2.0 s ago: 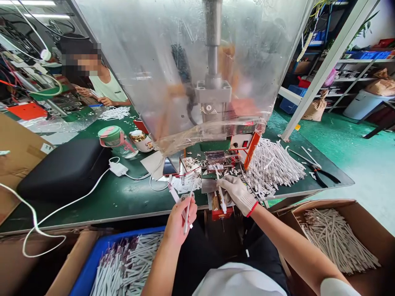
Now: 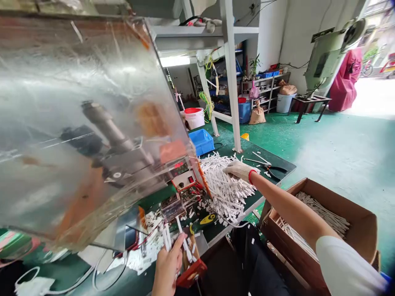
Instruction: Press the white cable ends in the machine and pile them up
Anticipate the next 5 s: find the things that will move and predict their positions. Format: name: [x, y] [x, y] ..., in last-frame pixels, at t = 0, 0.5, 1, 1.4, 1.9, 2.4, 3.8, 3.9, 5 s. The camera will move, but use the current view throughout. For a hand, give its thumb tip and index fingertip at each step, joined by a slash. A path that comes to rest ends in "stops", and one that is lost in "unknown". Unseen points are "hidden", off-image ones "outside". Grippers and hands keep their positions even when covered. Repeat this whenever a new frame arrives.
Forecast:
bunch of white cables: [167, 243] [150, 267] outside outside outside outside [156, 251] [147, 262] [156, 265]
short white cable: [184, 238] [169, 259] [150, 287] outside outside outside hidden hidden hidden
short white cable: hidden [218, 221] [208, 234] [191, 239] [187, 236] [188, 235] [172, 248] [166, 257] [175, 253]
short white cable: hidden hidden hidden hidden hidden hidden [213, 226] [196, 241] hidden
right hand: [227, 164]/[227, 164] [214, 215]/[217, 217] [201, 219]/[206, 226] [180, 227]/[191, 230] [177, 225]/[184, 227] [177, 223]/[185, 225] [206, 212]/[209, 208] [190, 233]/[195, 231] [171, 241]/[179, 244]

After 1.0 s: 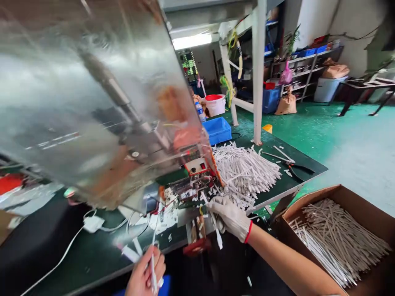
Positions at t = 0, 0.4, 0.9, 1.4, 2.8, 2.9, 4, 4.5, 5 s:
bunch of white cables: [144, 254] [126, 272] [123, 275] [137, 268] [167, 223] [160, 230] [166, 235] [177, 215] [141, 253]
short white cable: [161, 250] [144, 266] [142, 271] [155, 263] hidden hidden hidden hidden hidden
short white cable: [213, 220] [197, 220] [195, 217] [196, 217] [181, 224] [175, 230] [183, 229] [206, 214] [194, 218]
short white cable: hidden hidden hidden hidden [218, 214] [201, 224] hidden [189, 218] [157, 251]
right hand: [208, 206]/[212, 212] [189, 209]/[199, 213] [187, 205]/[193, 208] [187, 204]/[194, 207] [213, 200]/[216, 197] [196, 216]/[201, 215] [179, 219]/[186, 222] [200, 207]/[209, 214] [188, 207]/[194, 212]

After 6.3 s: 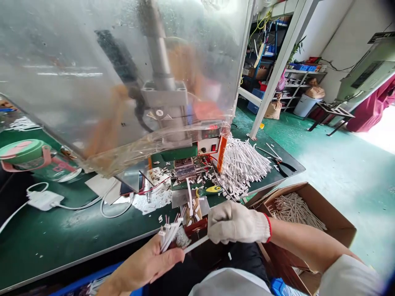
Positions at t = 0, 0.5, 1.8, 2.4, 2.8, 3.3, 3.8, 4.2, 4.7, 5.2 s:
bunch of white cables: [169, 237] [103, 249] [142, 223] [142, 227] [149, 226] [150, 220] [181, 192] [153, 215] [137, 231] [158, 215]
short white cable: [189, 197] [189, 197] [159, 230] [159, 233] [164, 228] hidden hidden hidden hidden hidden
short white cable: [197, 244] [132, 237] hidden hidden hidden hidden hidden hidden hidden hidden
short white cable: hidden hidden [192, 200] [194, 195] [194, 197] [193, 200] [193, 199] [167, 217] [154, 231] [170, 218]
short white cable: hidden hidden hidden hidden hidden hidden [249, 147] [209, 197] [198, 196] [198, 196]
left hand: [184, 252]/[180, 259] [144, 241]/[141, 256] [163, 217]/[165, 231] [162, 221]/[165, 235] [171, 221]/[170, 242] [171, 220]/[173, 223] [195, 191]/[193, 199] [170, 208]/[170, 222] [157, 220]/[158, 236] [176, 211]/[177, 222]
right hand: [212, 234]/[220, 244] [262, 174]/[267, 192] [188, 188]/[197, 196] [190, 184]/[193, 193] [190, 183]/[196, 189] [224, 165]/[226, 174] [248, 147]/[247, 147] [206, 186]/[211, 191] [194, 187]/[200, 191] [194, 185]/[200, 190]

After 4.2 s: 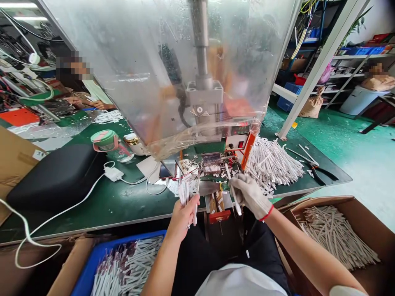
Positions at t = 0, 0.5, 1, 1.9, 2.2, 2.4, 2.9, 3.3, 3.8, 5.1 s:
bunch of white cables: [185, 197] [173, 208] [189, 199] [210, 185] [207, 178] [195, 188] [163, 216] [164, 217] [175, 213] [206, 184]
short white cable: [196, 201] [186, 211] [199, 203] hidden hidden hidden hidden hidden hidden hidden
short white cable: [233, 191] [222, 189] [222, 189] [222, 189] [216, 188] [205, 196] [178, 215] [179, 214] [189, 219] hidden
short white cable: hidden hidden hidden hidden [272, 153] [268, 166] [214, 192] [212, 189] [212, 191] [214, 191]
left hand: [199, 195]/[197, 206] [188, 202]/[187, 215] [203, 198]/[203, 208] [221, 186]/[215, 197] [219, 183]/[214, 191] [207, 191]/[201, 202] [178, 211]/[177, 226] [178, 213]/[180, 228] [192, 218]/[184, 233] [219, 185]/[215, 191]
right hand: [231, 180]/[235, 185] [219, 180]/[224, 185] [219, 178]/[224, 183] [268, 156]/[273, 160] [271, 150]/[273, 153] [266, 159]/[269, 160] [209, 182]/[214, 188] [209, 179]/[212, 185] [210, 188]/[215, 189] unknown

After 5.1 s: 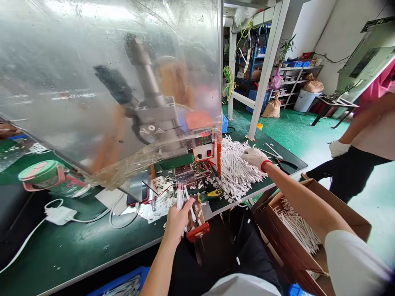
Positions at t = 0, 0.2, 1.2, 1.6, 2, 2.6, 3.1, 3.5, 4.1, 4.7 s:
bunch of white cables: [181, 200] [172, 204] [139, 243] [148, 236] [176, 228] [182, 201] [173, 206] [144, 237] [145, 244] [171, 228]
short white cable: [191, 206] [182, 208] [155, 246] [163, 239] hidden hidden hidden hidden hidden hidden
short white cable: hidden [245, 152] [199, 199] [199, 201] [196, 198] [196, 198] [182, 209] [158, 230] [156, 241] [183, 226]
short white cable: hidden hidden hidden hidden hidden hidden [247, 168] [199, 206] [196, 201] [191, 201]
left hand: [194, 197]/[192, 204] [187, 199]/[185, 211] [158, 233]/[165, 232] [167, 231]/[173, 233] [185, 239]/[186, 247] [194, 203]/[187, 214] [187, 203]/[183, 214] [163, 225]/[164, 240] [163, 232]/[163, 246] [181, 235]/[172, 249]

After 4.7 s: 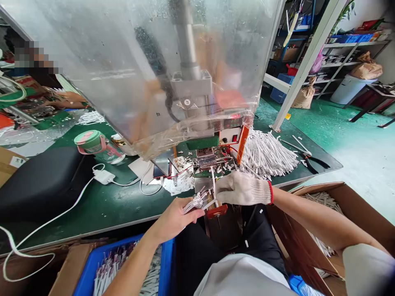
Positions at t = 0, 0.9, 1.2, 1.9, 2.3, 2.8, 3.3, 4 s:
bunch of white cables: [194, 203] [197, 183] [204, 201] outside [144, 286] [141, 275] [139, 265] [149, 259]
left hand: [203, 211]/[194, 221] [208, 185]/[204, 192] [208, 209]/[199, 220] [157, 278]/outside unknown
right hand: [221, 198]/[222, 201] [231, 182]/[231, 187] [213, 189]/[215, 194] [230, 231]/[235, 239] [220, 230]/[218, 233] [220, 247]/[222, 251] [230, 183]/[228, 177] [229, 185]/[228, 177]

